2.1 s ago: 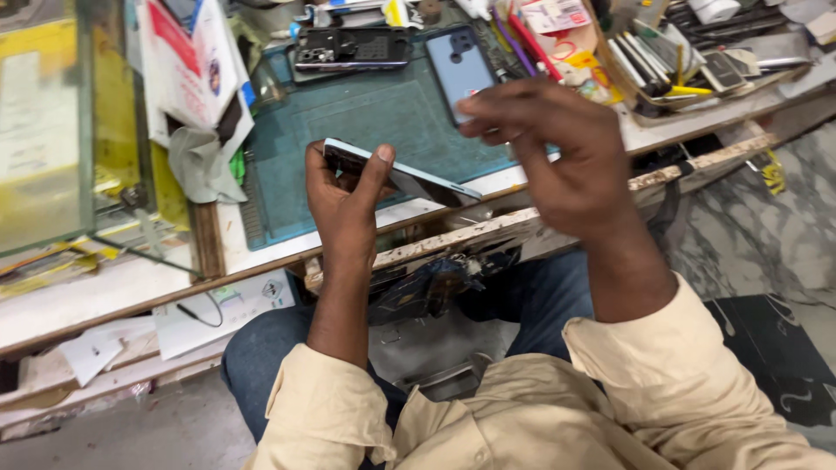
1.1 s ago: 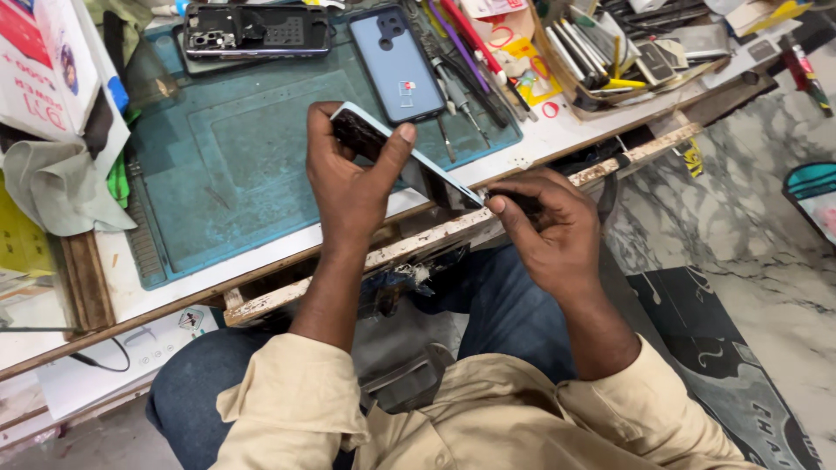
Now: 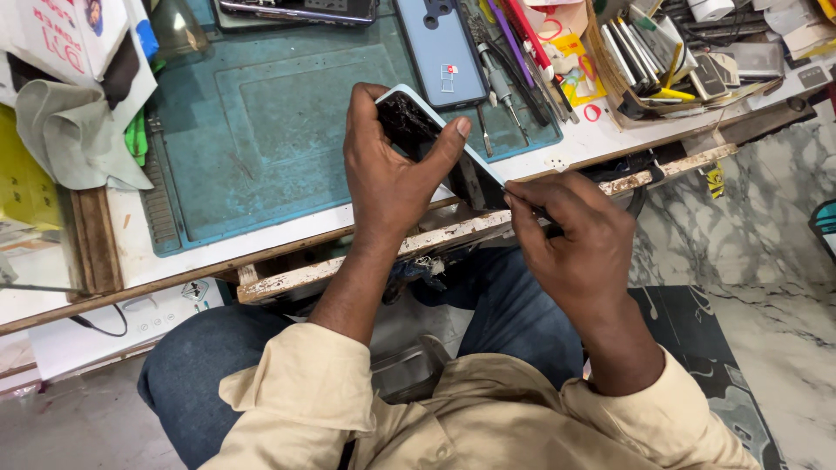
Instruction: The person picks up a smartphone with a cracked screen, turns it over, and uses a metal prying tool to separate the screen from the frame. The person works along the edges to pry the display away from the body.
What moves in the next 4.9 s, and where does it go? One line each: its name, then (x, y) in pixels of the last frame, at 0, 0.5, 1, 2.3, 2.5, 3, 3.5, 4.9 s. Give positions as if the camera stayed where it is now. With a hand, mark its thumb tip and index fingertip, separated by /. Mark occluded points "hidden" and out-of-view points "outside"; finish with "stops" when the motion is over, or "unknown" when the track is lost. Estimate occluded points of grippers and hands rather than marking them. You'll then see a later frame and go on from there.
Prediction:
light blue smartphone with cracked screen: (441, 148) (429, 146) (290, 113) (281, 122) (297, 107) (295, 102) (308, 106) (356, 94)
thin dark metal prying tool: (538, 215) (478, 186) (410, 152) (330, 114) (361, 120) (342, 110) (367, 114) (393, 86)
left hand: (465, 120)/(406, 110) (451, 116)/(390, 106) (294, 48)/(223, 50) (352, 181)/(247, 51) (345, 117)/(265, 47) (323, 85)/(273, 68) (339, 94)/(278, 57) (382, 87)/(331, 65)
right hand: (513, 197)/(516, 184) (496, 189)/(497, 170) (381, 145)/(382, 129) (292, 106)/(287, 77) (325, 104)/(324, 79) (318, 90)/(312, 74) (326, 82)/(338, 74) (375, 69)/(361, 65)

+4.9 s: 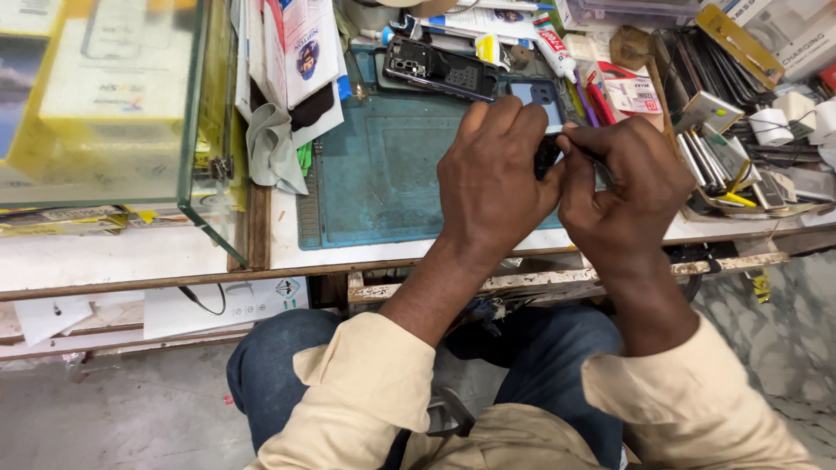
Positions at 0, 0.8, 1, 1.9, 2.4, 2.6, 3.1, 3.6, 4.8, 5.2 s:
light blue smartphone with cracked screen: (545, 154) (573, 155) (560, 165) (527, 167) (508, 209) (528, 182) (542, 184) (539, 183) (527, 199) (523, 202)
thin dark metal prying tool: (588, 154) (647, 153) (648, 163) (596, 162) (684, 122) (724, 104) (614, 174) (618, 172) hidden hidden
left hand: (562, 153)/(538, 133) (606, 168)/(554, 88) (603, 176)/(534, 117) (533, 197)/(524, 139) (543, 226)/(551, 179) (548, 216)/(537, 151) (552, 212)/(530, 157) (552, 210)/(529, 159) (551, 231)/(550, 166) (550, 231)/(554, 169)
right hand: (574, 141)/(573, 138) (616, 144)/(618, 125) (619, 153)/(626, 134) (576, 151)/(582, 137) (599, 148)/(587, 136) (702, 109)/(697, 106) (599, 180)/(628, 165) (596, 172)/(613, 156) (594, 178)/(591, 166) (616, 202)/(608, 172)

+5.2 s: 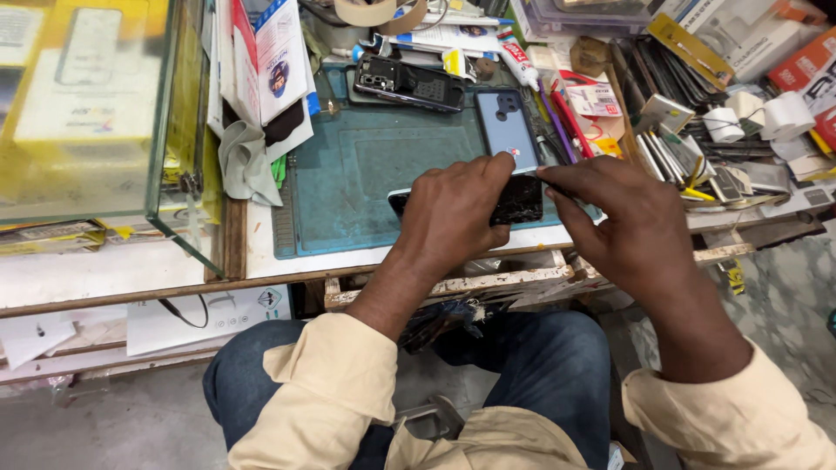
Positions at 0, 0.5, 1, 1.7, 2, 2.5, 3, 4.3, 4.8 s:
light blue smartphone with cracked screen: (477, 202) (470, 208) (470, 205) (425, 168) (430, 162) (440, 164) (444, 169) (438, 164) (438, 160)
thin dark metal prying tool: hidden hidden hidden hidden (485, 179) hidden hidden (478, 146) (468, 154)
left hand: (505, 229)/(501, 170) (502, 233)/(508, 177) (450, 233)/(441, 175) (424, 149)/(409, 106) (446, 152)/(426, 110) (449, 155)/(431, 115) (456, 160)/(443, 118) (454, 162)/(426, 124) (463, 165)/(431, 140)
right hand: (554, 197)/(543, 170) (555, 192)/(536, 176) (547, 179)/(540, 169) (477, 191)/(475, 174) (469, 170)/(470, 152) (468, 160)/(470, 142) (477, 156)/(478, 144) (467, 147)/(473, 134) (475, 154)/(473, 134)

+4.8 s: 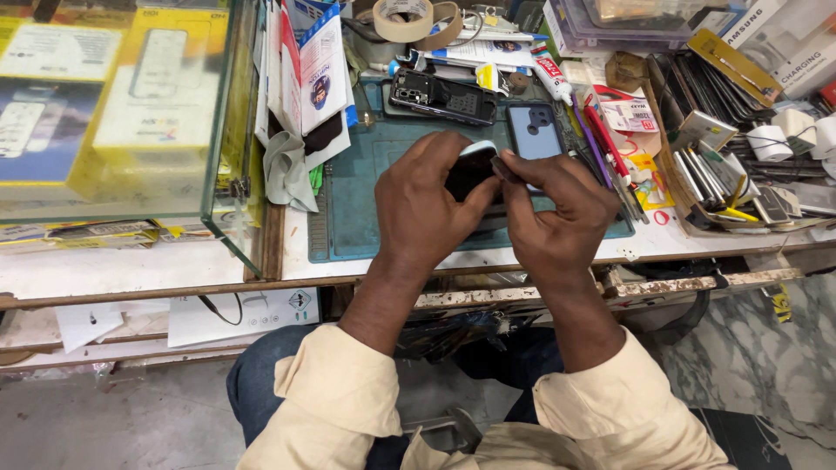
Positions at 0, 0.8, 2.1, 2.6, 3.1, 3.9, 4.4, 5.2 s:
light blue smartphone with cracked screen: (473, 174) (479, 180) (514, 167) (513, 166) (519, 168) (521, 164) (516, 167) (468, 180)
thin dark metal prying tool: (503, 168) (513, 162) hidden (537, 154) (535, 151) (550, 152) (527, 150) hidden
left hand: (497, 179)/(467, 154) (507, 175)/(467, 163) (549, 161)/(497, 139) (547, 162)/(502, 142) (555, 163)/(508, 147) (549, 163)/(503, 141) (556, 166)/(507, 136) (482, 169)/(422, 95)
right hand: (510, 169)/(509, 149) (506, 168)/(509, 143) (555, 152)/(558, 138) (567, 158)/(557, 141) (565, 156)/(549, 140) (566, 147)/(558, 135) (558, 150)/(549, 136) (516, 190)/(493, 150)

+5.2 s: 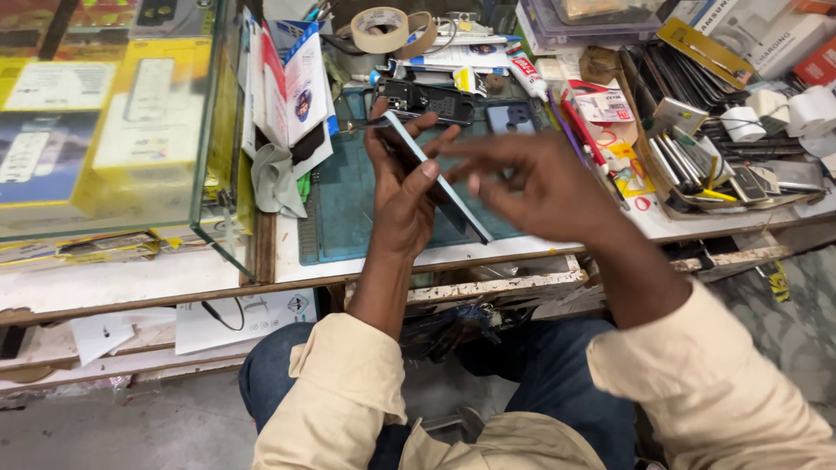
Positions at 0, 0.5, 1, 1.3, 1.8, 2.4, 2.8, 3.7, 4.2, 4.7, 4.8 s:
light blue smartphone with cracked screen: (428, 176) (436, 175) (432, 175) (431, 170) (428, 176) (435, 176) (438, 176) (446, 172) (443, 167) (437, 158) (439, 157)
left hand: (436, 165)/(383, 102) (460, 201)/(397, 104) (464, 204)/(395, 107) (457, 200)/(386, 103) (455, 195)/(384, 104) (480, 197)/(395, 106) (482, 202)/(407, 113) (490, 205)/(427, 135) (484, 195)/(414, 123) (459, 199)/(403, 109) (459, 198)/(404, 110)
right hand: (467, 181)/(444, 146) (477, 222)/(449, 176) (474, 225)/(451, 168) (469, 220)/(458, 171) (471, 202)/(450, 153) (457, 189)/(452, 162) (461, 190)/(461, 170) (468, 178)/(460, 142) (471, 174)/(456, 127) (468, 147)/(468, 137) (473, 146)/(471, 138)

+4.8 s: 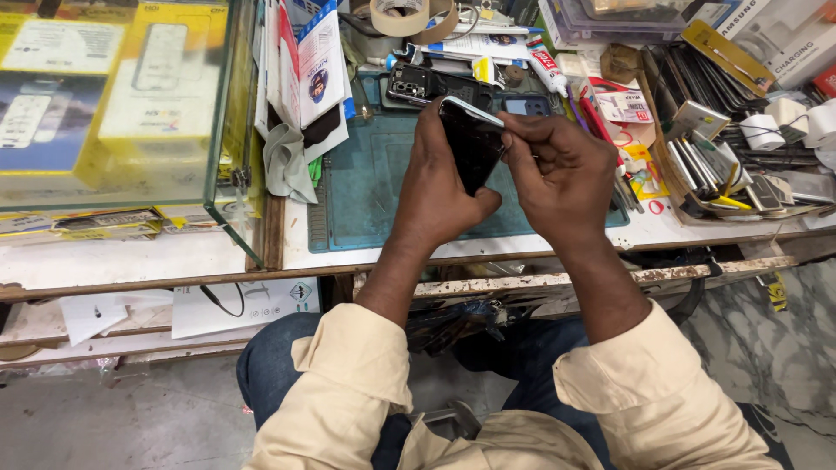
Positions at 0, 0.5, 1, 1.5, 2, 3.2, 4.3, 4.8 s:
light blue smartphone with cracked screen: (472, 146) (468, 147) (467, 153) (479, 152) (479, 150) (483, 161) (479, 177) (484, 183)
thin dark metal prying tool: hidden (495, 128) (488, 142) hidden hidden (539, 138) (509, 144) (538, 162)
left hand: (488, 190)/(438, 95) (505, 175)/(447, 96) (504, 170)/(450, 94) (515, 162)/(475, 112) (518, 156)/(473, 123) (518, 181)/(481, 132) (523, 192)/(495, 135) (529, 192)/(509, 138)
right hand: (510, 137)/(509, 127) (511, 146)/(509, 133) (506, 162)/(509, 141) (522, 149)/(519, 137) (520, 137)/(516, 121) (524, 146)/(534, 130) (507, 149)/(506, 128) (547, 165)/(540, 144)

